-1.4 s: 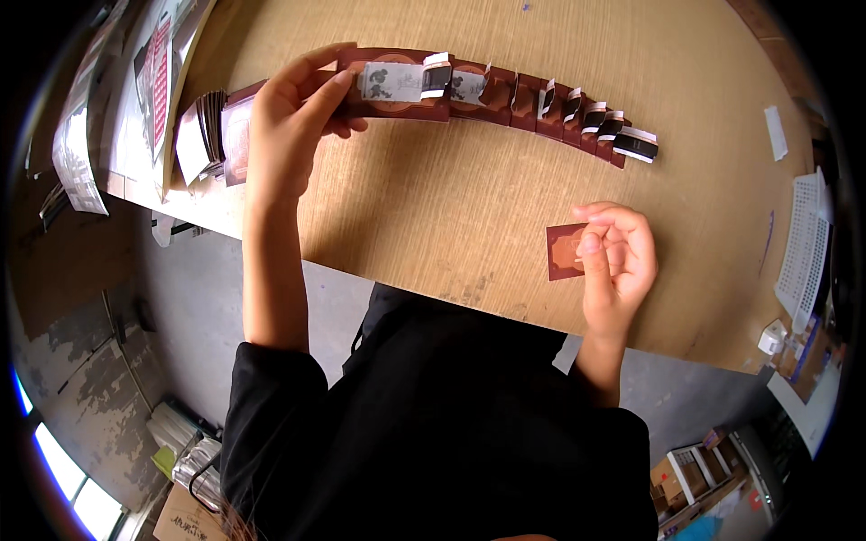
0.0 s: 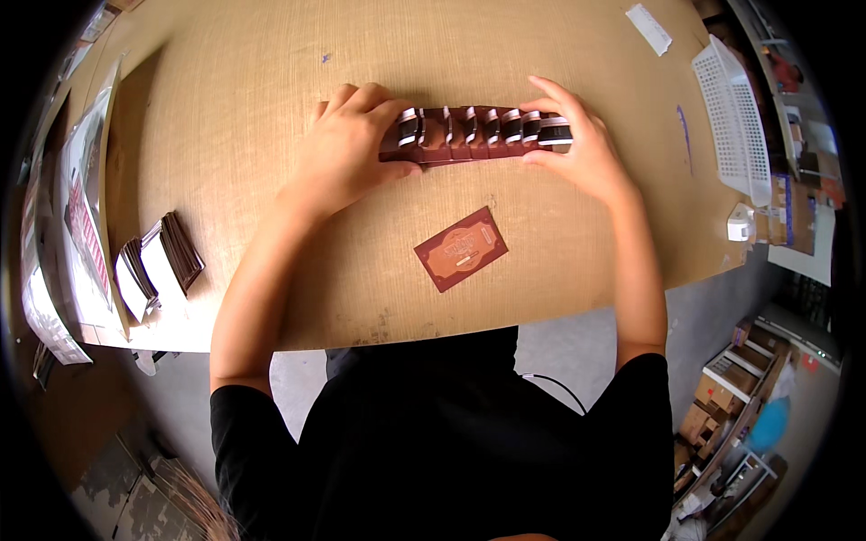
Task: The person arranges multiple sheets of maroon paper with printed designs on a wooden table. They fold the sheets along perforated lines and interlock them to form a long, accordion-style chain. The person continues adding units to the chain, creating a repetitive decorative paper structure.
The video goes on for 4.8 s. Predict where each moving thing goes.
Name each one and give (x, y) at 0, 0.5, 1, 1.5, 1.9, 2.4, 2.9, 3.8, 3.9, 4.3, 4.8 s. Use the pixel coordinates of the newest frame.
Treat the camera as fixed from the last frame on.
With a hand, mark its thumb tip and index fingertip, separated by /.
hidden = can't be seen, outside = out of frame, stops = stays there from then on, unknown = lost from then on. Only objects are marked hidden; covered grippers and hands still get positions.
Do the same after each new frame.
maroon card with orange design: (460, 249) (460, 249) (467, 258) (460, 258) (456, 221) (446, 238) (448, 260) (428, 251) (427, 249) (352, 196) (381, 144)
left hand: (399, 164)/(406, 103) (428, 161)/(416, 69) (402, 256)/(399, 225) (423, 266)/(433, 261) (456, 285)/(456, 244) (437, 282)/(438, 272) (449, 300)/(446, 289) (406, 272)/(412, 266) (394, 273)/(402, 270) (332, 195)/(348, 193) (377, 148)/(345, 126)
right hand: (528, 157)/(534, 78) (551, 150)/(573, 80) (485, 279)/(476, 226) (477, 233)/(478, 221) (467, 242)/(487, 232) (440, 266)/(453, 226) (450, 280)/(461, 240) (500, 212)/(493, 217) (517, 203)/(506, 208) (483, 189)/(473, 177) (494, 187)/(487, 173)

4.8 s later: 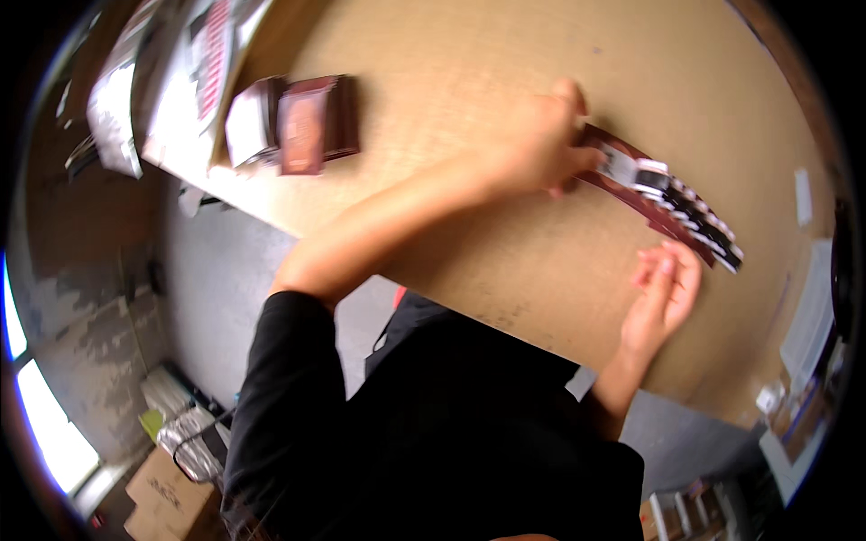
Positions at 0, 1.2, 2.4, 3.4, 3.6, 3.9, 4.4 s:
maroon card with orange design: (303, 131) (298, 132) (561, 254) (597, 267) (623, 279) (622, 270) (605, 276)
small stack of maroon cards: hidden (304, 131) (556, 258) (528, 269) (540, 273) stops
left hand: (599, 160)/(575, 118) (304, 166)/(308, 84) (533, 251)/(548, 204) (553, 234)/(569, 232) (582, 231)/(609, 227) (576, 281)/(590, 265) (571, 294)/(587, 288)
right hand: (667, 258)/(666, 242) (638, 261)/(643, 248) (594, 254)/(597, 259) (610, 282)/(649, 251) (607, 300)/(656, 261) (593, 293)/(654, 264) (585, 288)/(625, 255)

